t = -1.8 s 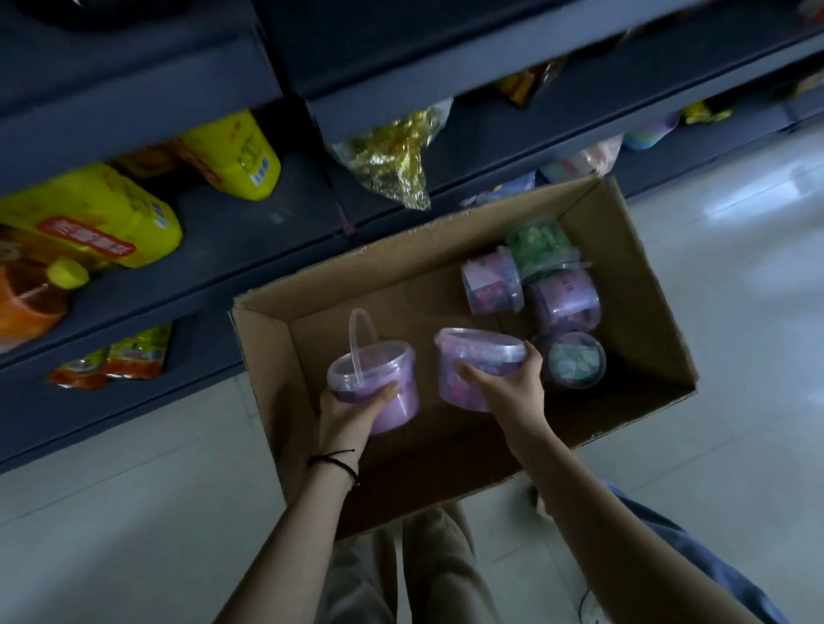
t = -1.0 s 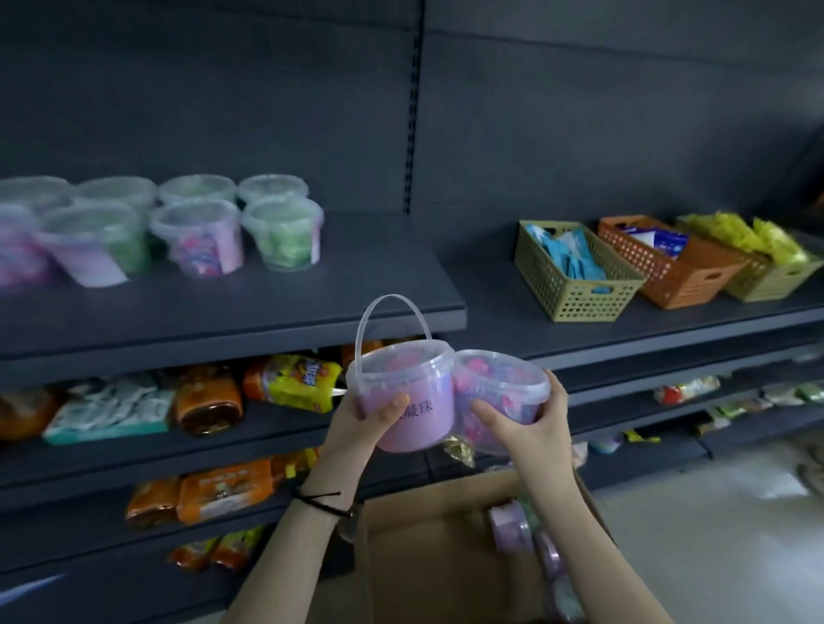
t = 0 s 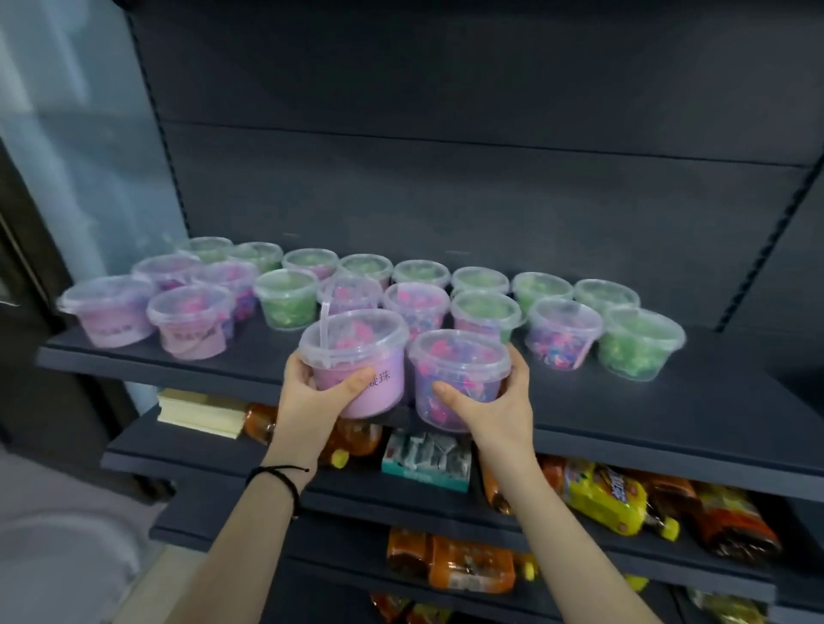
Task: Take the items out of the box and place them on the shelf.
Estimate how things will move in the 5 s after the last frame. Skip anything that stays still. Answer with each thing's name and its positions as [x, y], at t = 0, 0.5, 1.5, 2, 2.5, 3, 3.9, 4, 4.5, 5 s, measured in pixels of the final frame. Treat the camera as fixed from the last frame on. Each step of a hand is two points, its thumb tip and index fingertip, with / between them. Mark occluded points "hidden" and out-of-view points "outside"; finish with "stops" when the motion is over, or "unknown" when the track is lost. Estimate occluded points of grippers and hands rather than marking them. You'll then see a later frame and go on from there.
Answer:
clear tub of purple and pink pods: [355, 362] [279, 341] [249, 331] stops
clear tub of purple and pink pods: [458, 378] [364, 349] [327, 340] stops
left hand: [382, 375]/[333, 339] [298, 352]/[248, 333] [261, 360]/[244, 349] [600, 492]/[571, 450] outside outside outside outside outside outside
right hand: [436, 388]/[498, 339] [335, 365]/[387, 313] [340, 374]/[389, 341] [699, 557]/[761, 513] outside outside outside outside outside outside

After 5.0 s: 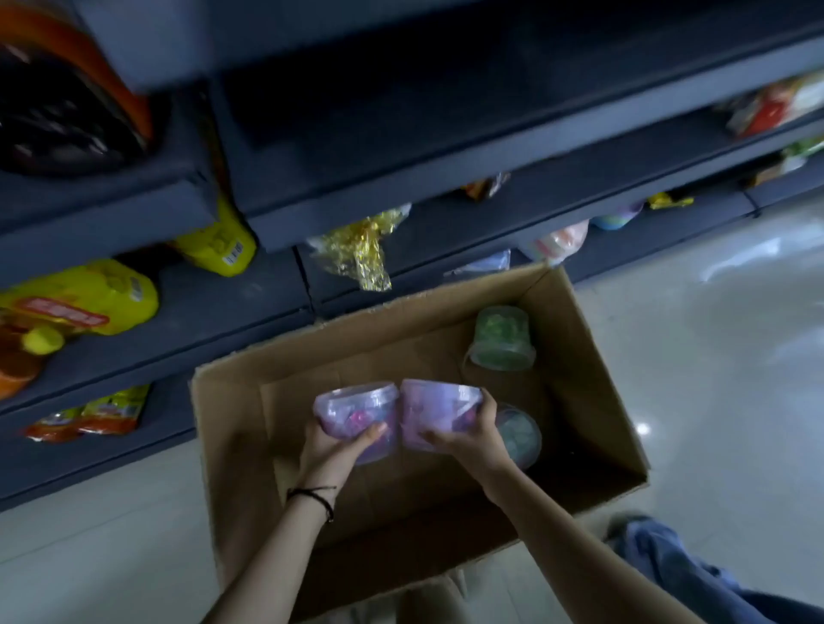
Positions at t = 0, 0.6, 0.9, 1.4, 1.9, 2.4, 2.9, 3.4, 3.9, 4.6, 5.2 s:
clear tub of purple and pink pods: [359, 421] outside hidden hidden hidden hidden hidden hidden hidden hidden hidden
clear tub of purple and pink pods: [439, 414] [318, 339] hidden hidden hidden hidden hidden hidden hidden hidden hidden
clear tub of green pods: [502, 338] [502, 338] [502, 338] [502, 338] [502, 338] [502, 338] [502, 338] [502, 338] [502, 338] [502, 338] [463, 352]
clear tub of purple and pink pods: [516, 437] [516, 437] [516, 437] [516, 437] [516, 437] [516, 437] [516, 437] [516, 437] [516, 437] [497, 427] [510, 424]
left hand: [383, 426]/[356, 409] [36, 502]/outside unknown
right hand: [413, 440]/[469, 389] [136, 605]/[430, 217] unknown

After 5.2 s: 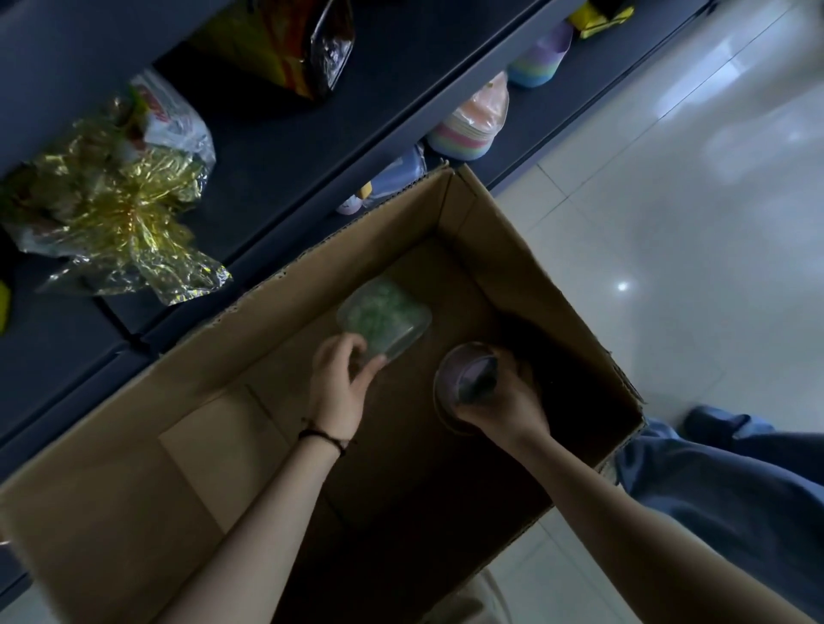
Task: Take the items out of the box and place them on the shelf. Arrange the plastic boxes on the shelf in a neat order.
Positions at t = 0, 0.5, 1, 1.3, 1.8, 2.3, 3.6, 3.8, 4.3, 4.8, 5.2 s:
clear tub of green pods: [384, 318] [346, 376] [339, 408] [252, 449] hidden hidden hidden hidden hidden hidden hidden
clear tub of purple and pink pods: [467, 383] [451, 357] [447, 369] [434, 358] hidden hidden hidden hidden hidden hidden hidden
left hand: [382, 358]/[367, 352] [370, 415]/[331, 337] [365, 429]/[313, 397] [280, 473]/[255, 422] unknown
right hand: [449, 406]/[488, 344] [434, 397]/[499, 345] [422, 392]/[488, 335] [396, 416]/[469, 303] unknown

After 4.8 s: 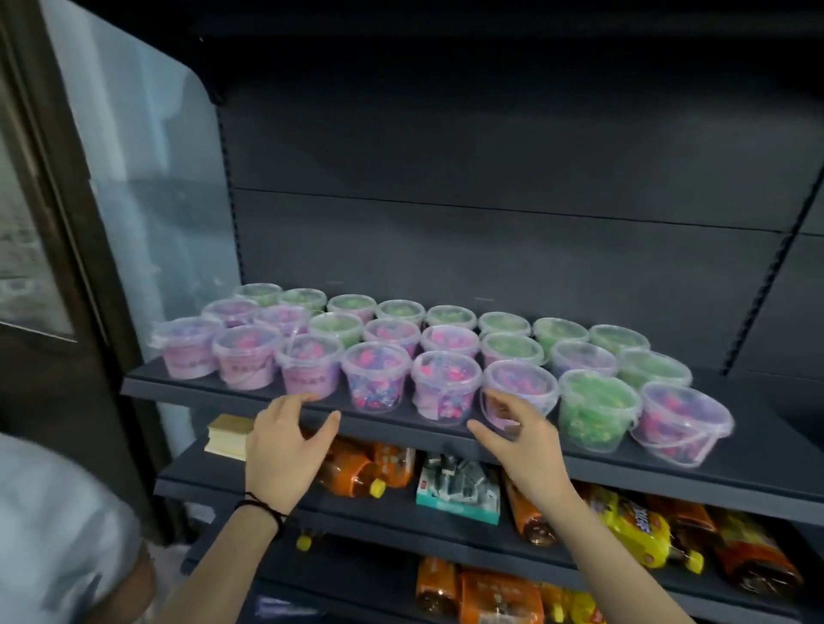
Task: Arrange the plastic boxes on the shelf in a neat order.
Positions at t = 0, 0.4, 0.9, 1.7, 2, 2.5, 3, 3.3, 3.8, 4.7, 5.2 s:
clear tub of purple and pink pods: [310, 365] [310, 365] [310, 365] [310, 365] [310, 365] [307, 365] [313, 353] [330, 344] [333, 325] stops
clear tub of purple and pink pods: [376, 376] [376, 376] [376, 376] [376, 376] [376, 376] [376, 376] [376, 376] [376, 376] [371, 365] [334, 336] [328, 325]
clear tub of green pods: [336, 329] [336, 329] [336, 329] [336, 329] [333, 326] [372, 287] [448, 295] [450, 295] [453, 295] [503, 301] [507, 301]
left hand: [334, 415]/[313, 399] [306, 358]/[272, 335] [284, 360]/[268, 351] [254, 352]/[251, 345] [272, 347]/[261, 338] [293, 339]/[306, 326] [310, 331]/[317, 324] [331, 326]/[327, 319] [374, 369]/[385, 347] [343, 361]/[344, 343] [421, 365]/[426, 343]
right hand: [471, 426]/[484, 392] [383, 365]/[396, 334] [298, 371]/[316, 333] [290, 318]/[316, 313] [306, 329]/[345, 313] [351, 276]/[382, 264] [426, 281]/[449, 277] [428, 281]/[449, 277] [438, 296]/[465, 279] [484, 293]/[515, 287] [488, 339]/[500, 329]

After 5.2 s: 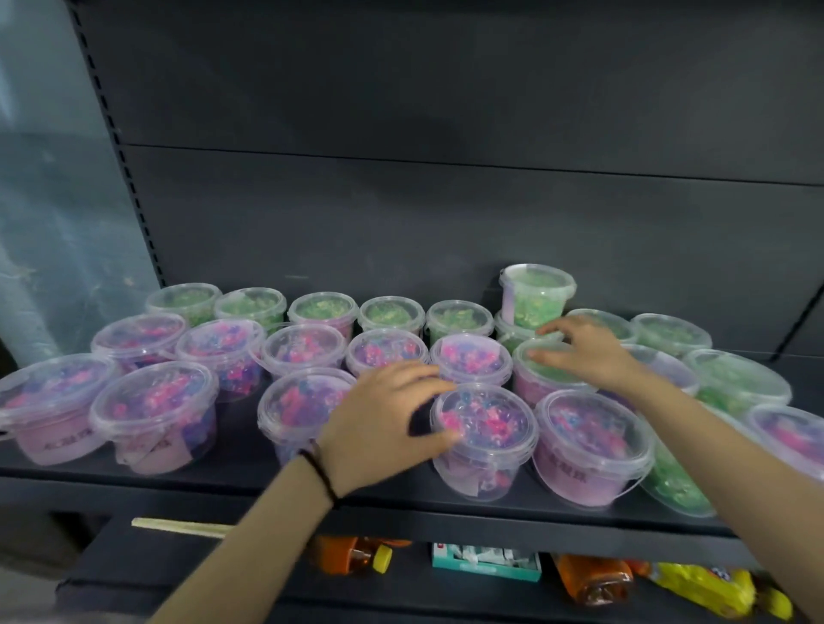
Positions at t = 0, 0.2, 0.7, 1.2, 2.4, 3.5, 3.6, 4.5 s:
clear tub of purple and pink pods: [483, 440] [489, 441] [432, 437] [404, 438] [310, 313] [394, 388] [393, 379] [385, 357]
clear tub of green pods: [391, 315] [391, 315] [391, 315] [391, 315] [391, 314] [559, 337] stops
clear tub of purple and pink pods: [388, 354] [388, 354] [388, 354] [388, 354] [388, 354] [386, 329] [385, 324] [388, 315]
left hand: [459, 434]/[453, 384] [513, 466]/[489, 426] [455, 466]/[443, 404] [429, 462]/[413, 407] [323, 319]/[317, 283] [420, 409]/[403, 365] [421, 395]/[400, 353] [604, 490]/[577, 449]
right hand: [528, 357]/[537, 338] [548, 373]/[559, 355] [519, 386]/[544, 352] [520, 383]/[540, 348] [357, 330]/[396, 304] [527, 326]/[555, 291] [532, 328]/[559, 292] [548, 338]/[558, 313]

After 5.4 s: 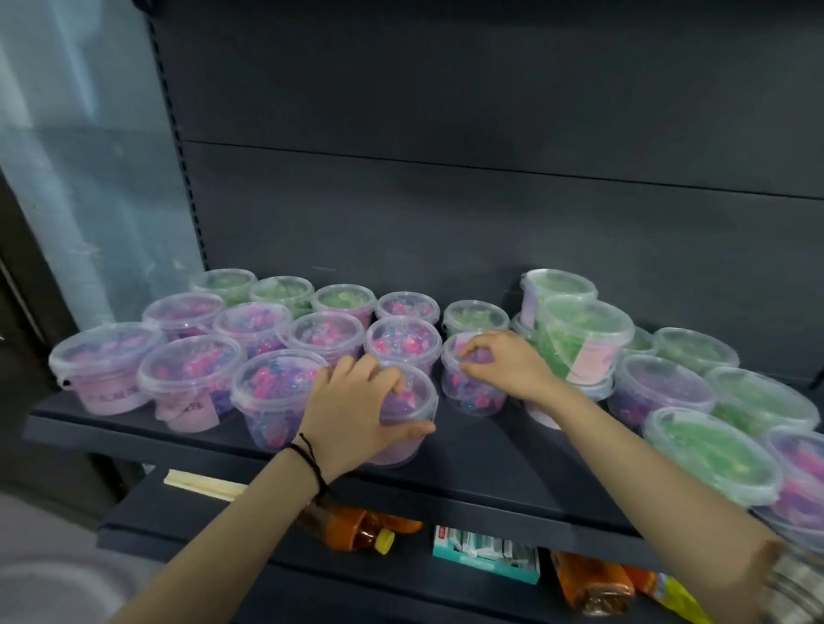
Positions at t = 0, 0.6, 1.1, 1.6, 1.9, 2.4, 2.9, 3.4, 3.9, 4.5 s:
clear tub of purple and pink pods: [324, 340] [324, 340] [324, 340] [324, 340] [324, 340] [324, 340] [324, 340] [333, 307] [328, 302] [328, 302]
clear tub of purple and pink pods: [277, 399] [277, 399] [277, 399] [277, 399] [277, 399] [277, 399] [276, 380] [310, 345] [320, 345] hidden
clear tub of green pods: [344, 304] [344, 304] [337, 299] [370, 269] [451, 325] [557, 437] [553, 442] stops
clear tub of purple and pink pods: [472, 374] [472, 374] [472, 374] [472, 374] [472, 374] [472, 374] [472, 374] [472, 370] [472, 370] [284, 368]
left hand: [430, 421]/[391, 398] [314, 359]/[324, 338] [297, 348]/[306, 338] [295, 345]/[309, 337] [324, 342]/[324, 336] [400, 417]/[382, 381] [372, 408]/[353, 377] [373, 371]/[377, 349] [343, 355]/[344, 342] [293, 403]/[293, 308]
right hand: [461, 366]/[457, 359] [332, 293]/[345, 273] [303, 306]/[339, 286] [341, 256]/[367, 241] [425, 318]/[446, 290] [522, 439]/[538, 396] [480, 379]/[484, 350] [447, 378]/[469, 340] [447, 370]/[473, 334] [273, 385]/[283, 306]

